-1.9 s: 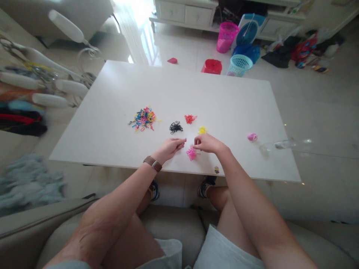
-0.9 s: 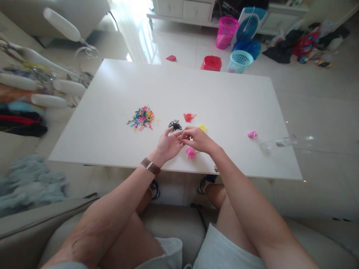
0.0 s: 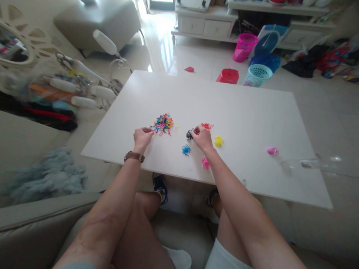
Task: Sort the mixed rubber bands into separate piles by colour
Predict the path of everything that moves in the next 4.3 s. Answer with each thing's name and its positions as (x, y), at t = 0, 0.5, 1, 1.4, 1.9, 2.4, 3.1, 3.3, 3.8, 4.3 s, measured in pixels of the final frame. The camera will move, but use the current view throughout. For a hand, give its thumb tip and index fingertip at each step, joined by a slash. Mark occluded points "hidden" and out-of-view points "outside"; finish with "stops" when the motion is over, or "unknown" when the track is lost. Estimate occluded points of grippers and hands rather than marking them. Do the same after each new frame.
yellow rubber band: hidden hidden hidden hidden hidden hidden hidden hidden (208, 134) (221, 140)
left hand: (154, 133)/(153, 132) (161, 136)/(162, 136) (193, 129)/(193, 131) (207, 127)/(207, 128) (185, 127)/(185, 124) (176, 131)/(176, 130) (177, 130)/(178, 131) (176, 130)/(177, 129) (209, 136)/(204, 130) (210, 140)/(204, 136)
right hand: (192, 133)/(193, 133) (200, 129)/(201, 132) (220, 129)/(219, 131) (225, 132)/(224, 134) (222, 132)/(222, 134) (217, 132)/(216, 136) (215, 136)/(214, 139) (216, 136)/(215, 140) (210, 135)/(208, 131) (223, 140)/(220, 139)

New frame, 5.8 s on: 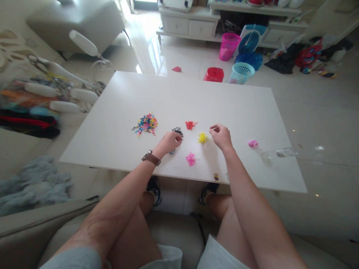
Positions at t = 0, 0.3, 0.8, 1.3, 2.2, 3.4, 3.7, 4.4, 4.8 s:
left hand: (179, 142)/(182, 143) (147, 131)/(145, 129) (146, 129)/(145, 129) (144, 123)/(143, 125) (138, 125)/(139, 123) (152, 134)/(156, 135) (153, 130)/(155, 131) (178, 129)/(175, 130) (175, 127)/(176, 128)
right hand: (210, 130)/(209, 130) (206, 131)/(204, 130) (198, 128)/(197, 129) (197, 129)/(195, 131) (189, 135)/(187, 136) (189, 138)/(186, 139) (189, 137)/(187, 139) (177, 128)/(178, 129) (174, 128)/(175, 128)

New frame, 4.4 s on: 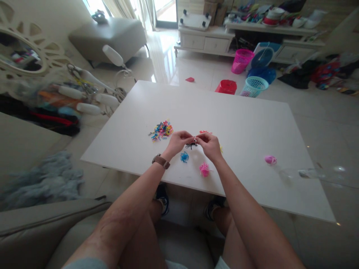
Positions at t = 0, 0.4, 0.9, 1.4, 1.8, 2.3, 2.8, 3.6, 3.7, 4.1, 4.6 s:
red rubber band: (195, 138) (193, 137) (191, 139) (205, 135) hidden hidden hidden hidden hidden hidden hidden
left hand: (197, 139)/(193, 139) (194, 137)/(193, 137) (192, 140)/(191, 137) (162, 138)/(163, 135) (164, 140)/(166, 139) (184, 154)/(184, 155) (171, 143)/(171, 143) (157, 135)/(157, 133) (156, 135)/(157, 133) (160, 137)/(161, 136) (167, 140)/(168, 140)
right hand: (195, 138)/(196, 139) (192, 138)/(192, 137) (191, 139)/(190, 140) (206, 135)/(205, 134) (207, 134)/(206, 133) (209, 136)/(208, 135) (211, 136)/(208, 135) (210, 136)/(208, 136) stops

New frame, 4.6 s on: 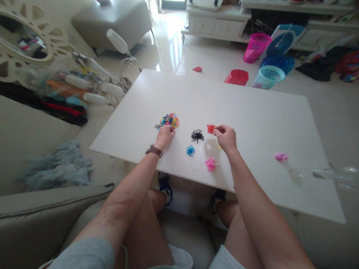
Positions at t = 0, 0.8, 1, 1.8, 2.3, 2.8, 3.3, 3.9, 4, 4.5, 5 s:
pink rubber band: hidden hidden (195, 138) (204, 141) (205, 142) (208, 158) (210, 161) hidden hidden hidden hidden
left hand: (173, 132)/(174, 133) (188, 135)/(185, 130) (196, 140)/(192, 134) (192, 150)/(196, 150) (190, 155)/(196, 153) (188, 159)/(194, 150) (185, 159)/(193, 152) (166, 131)/(163, 127) (166, 133)/(164, 128) (167, 126)/(166, 126) (164, 126)/(164, 121)
right hand: (215, 131)/(214, 131) (206, 133)/(205, 132) (195, 140)/(193, 138) (205, 140)/(204, 140) (205, 142)/(204, 141) (208, 159)/(209, 157) (211, 162)/(212, 160) (211, 154)/(208, 150) stops

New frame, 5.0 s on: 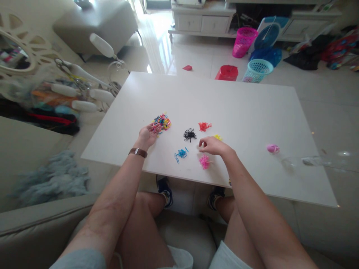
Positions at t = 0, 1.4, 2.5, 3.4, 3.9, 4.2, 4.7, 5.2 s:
left hand: (155, 128)/(155, 124) (185, 137)/(190, 134) (190, 140)/(197, 140) (187, 141)/(191, 137) (186, 138)/(192, 138) (187, 136)/(195, 139) (189, 138)/(193, 138) (187, 138)/(190, 137)
right hand: (202, 151)/(199, 148) (189, 139)/(189, 140) (200, 142)/(199, 142) (210, 156)/(208, 156) (208, 151)/(207, 150) (198, 141)/(195, 140) (197, 139)/(195, 140) (200, 140)/(197, 140)

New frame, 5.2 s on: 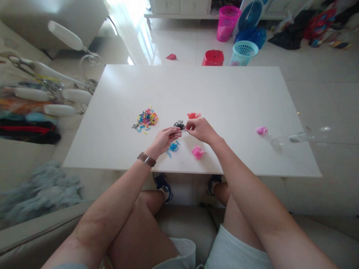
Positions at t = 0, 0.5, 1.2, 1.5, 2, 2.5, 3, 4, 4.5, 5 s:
pink rubber band: (187, 131) (199, 150) hidden hidden hidden hidden hidden hidden hidden hidden
black rubber band: hidden hidden hidden hidden (182, 132) (185, 129) (177, 127) (177, 129) (176, 129) (182, 126)
left hand: (176, 130)/(179, 129) (174, 131)/(178, 129) (175, 125)/(184, 128) (179, 131)/(185, 129) (180, 135)/(186, 129) (177, 133)/(179, 127) (171, 128)/(173, 127) (177, 131)/(177, 133) (176, 131)/(176, 133) (167, 130)/(170, 123)
right hand: (189, 131)/(186, 131) (201, 153)/(202, 152) (184, 136)/(182, 137) (185, 134)/(184, 136) (185, 135)/(185, 136) (188, 129)/(186, 130) (177, 127)/(178, 124) (179, 128)/(180, 125) (178, 129)/(179, 126) (184, 125)/(183, 124)

